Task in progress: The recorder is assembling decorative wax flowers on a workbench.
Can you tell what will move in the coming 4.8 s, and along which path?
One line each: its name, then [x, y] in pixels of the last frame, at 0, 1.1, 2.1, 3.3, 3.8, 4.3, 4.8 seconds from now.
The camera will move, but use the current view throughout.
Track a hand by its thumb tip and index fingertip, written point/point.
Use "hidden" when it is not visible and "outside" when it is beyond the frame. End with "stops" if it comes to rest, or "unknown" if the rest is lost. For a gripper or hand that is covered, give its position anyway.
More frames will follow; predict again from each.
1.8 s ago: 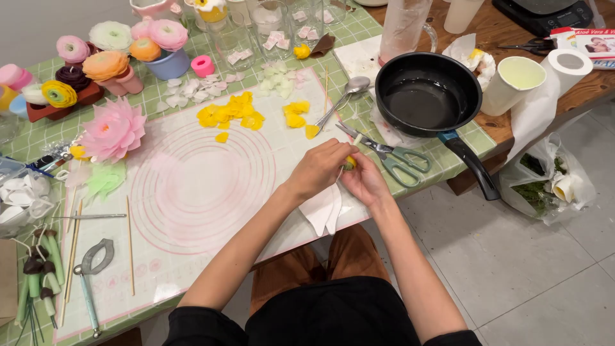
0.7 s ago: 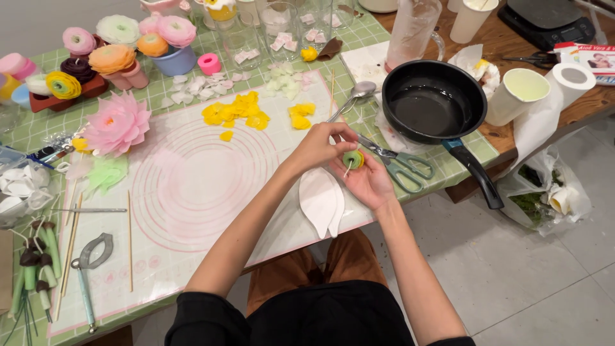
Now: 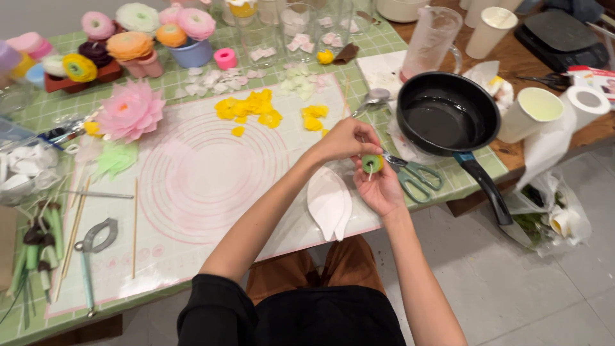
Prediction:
yellow wax petal: hidden hidden [291, 81] [428, 115] [427, 117] [425, 119] hidden
left hand: [379, 151]/[377, 149] [253, 98]/[260, 87] [287, 81]/[284, 79] [420, 108]/[423, 109] [419, 111]/[419, 105] [419, 108]/[418, 106] [363, 142]/[365, 140]

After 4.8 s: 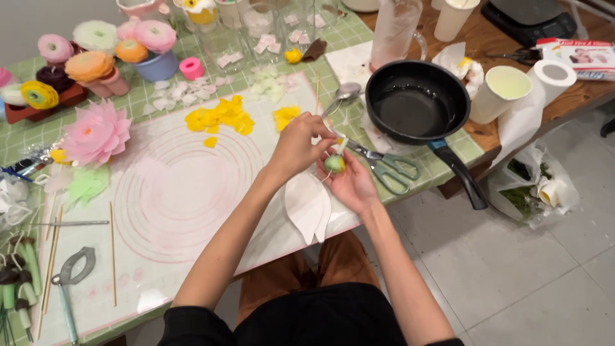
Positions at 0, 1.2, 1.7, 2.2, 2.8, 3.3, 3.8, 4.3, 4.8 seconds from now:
left hand: [331, 144]/[333, 141] [327, 173]/[332, 163] [328, 173]/[332, 164] [328, 171]/[334, 163] [331, 166]/[334, 162] [327, 152]/[331, 148] [342, 157]/[340, 153] [257, 107]/[261, 100] [237, 121]/[233, 116]

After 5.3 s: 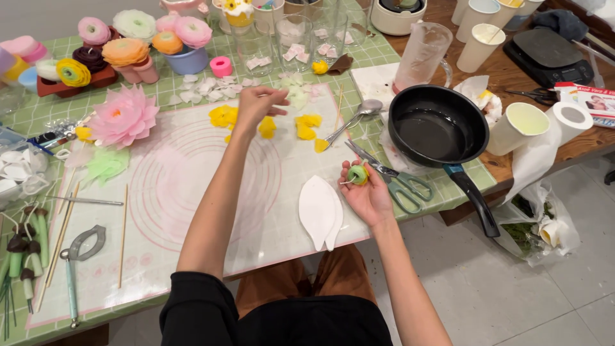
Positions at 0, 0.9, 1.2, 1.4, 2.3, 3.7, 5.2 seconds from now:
yellow wax petal: hidden [426, 139] [430, 135] [431, 125] hidden hidden hidden
left hand: [282, 92]/[280, 96] [423, 132]/[424, 132] [428, 129]/[427, 127] [429, 122]/[427, 119] [352, 170]/[357, 167] [342, 179]/[351, 175] [352, 175]/[356, 170]
right hand: [367, 163]/[358, 164] [358, 169]/[337, 165] [358, 168]/[341, 164] [360, 167]/[349, 161] [369, 161]/[352, 157] [361, 165]/[346, 160] [362, 168]/[356, 165]

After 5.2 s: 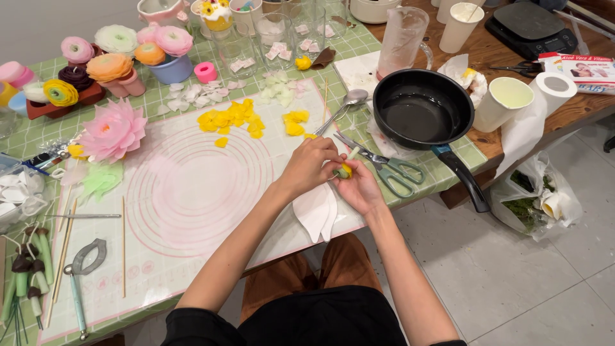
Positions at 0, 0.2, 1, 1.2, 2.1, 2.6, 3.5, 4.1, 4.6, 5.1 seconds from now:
yellow wax petal: hidden hidden hidden hidden hidden hidden [387, 103] [384, 113] [380, 123] hidden
left hand: [337, 168]/[341, 163] [337, 168]/[340, 163] [338, 167]/[340, 162] [339, 167]/[339, 162] [343, 150]/[345, 146] [230, 113]/[230, 111] [381, 100]/[384, 95] [396, 117]/[401, 112] [373, 120]/[372, 117] [341, 155]/[338, 156]
right hand: [349, 160]/[342, 157] [349, 159]/[341, 157] [352, 154]/[339, 153] [351, 156]/[342, 155] [360, 149]/[342, 150] [352, 150]/[337, 152] [350, 153]/[332, 149] [345, 160]/[327, 153] [347, 156]/[336, 152] [353, 152]/[337, 148]

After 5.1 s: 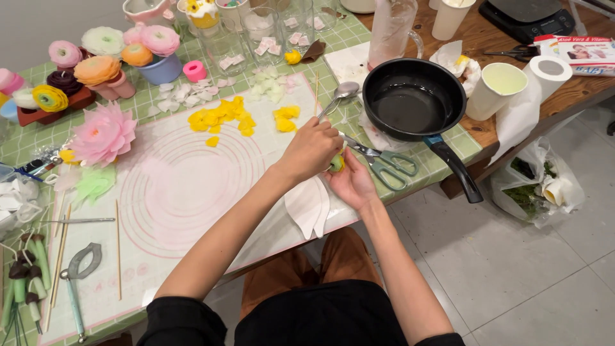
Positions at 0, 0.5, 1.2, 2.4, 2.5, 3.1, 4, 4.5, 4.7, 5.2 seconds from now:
left hand: [335, 151]/[332, 152] [334, 162]/[336, 161] [328, 164]/[336, 162] [335, 159]/[344, 149] [334, 156]/[344, 144] [338, 161]/[339, 152] [281, 111]/[284, 102] [235, 122]/[232, 120] [219, 117]/[222, 112] [235, 112]/[245, 106]
right hand: [348, 147]/[332, 144] [348, 147]/[334, 144] [344, 151]/[333, 147] [351, 150]/[338, 145] [348, 152]/[336, 146] [347, 153]/[336, 148] [348, 152]/[343, 150] [343, 149]/[332, 150] stops

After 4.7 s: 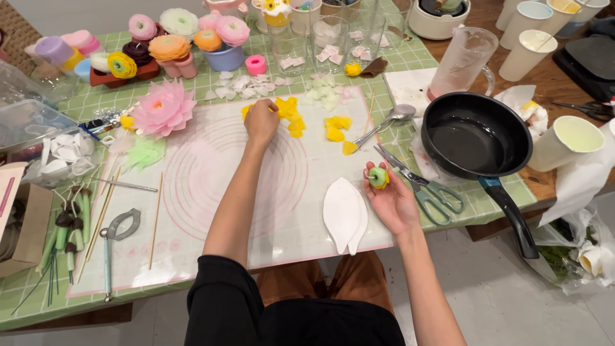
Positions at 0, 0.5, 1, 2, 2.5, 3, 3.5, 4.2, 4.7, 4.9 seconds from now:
yellow wax petal: hidden hidden hidden [442, 124] [458, 134] [456, 136] [454, 139] hidden hidden hidden
left hand: [272, 113]/[276, 109] [287, 111]/[298, 107] [284, 101]/[281, 99] [436, 124]/[443, 118] [455, 129]/[470, 129] [451, 139]/[470, 129] [449, 134]/[458, 132] [389, 173]/[396, 171] [381, 187]/[392, 180] [385, 185]/[395, 179]
right hand: [391, 171]/[382, 165] [387, 174]/[377, 166] [387, 175]/[378, 166] [389, 175]/[375, 163] [390, 175]/[379, 171] [388, 176]/[378, 169] [398, 172]/[385, 165] [406, 165]/[387, 158] [400, 166]/[385, 159] [397, 169]/[385, 159]

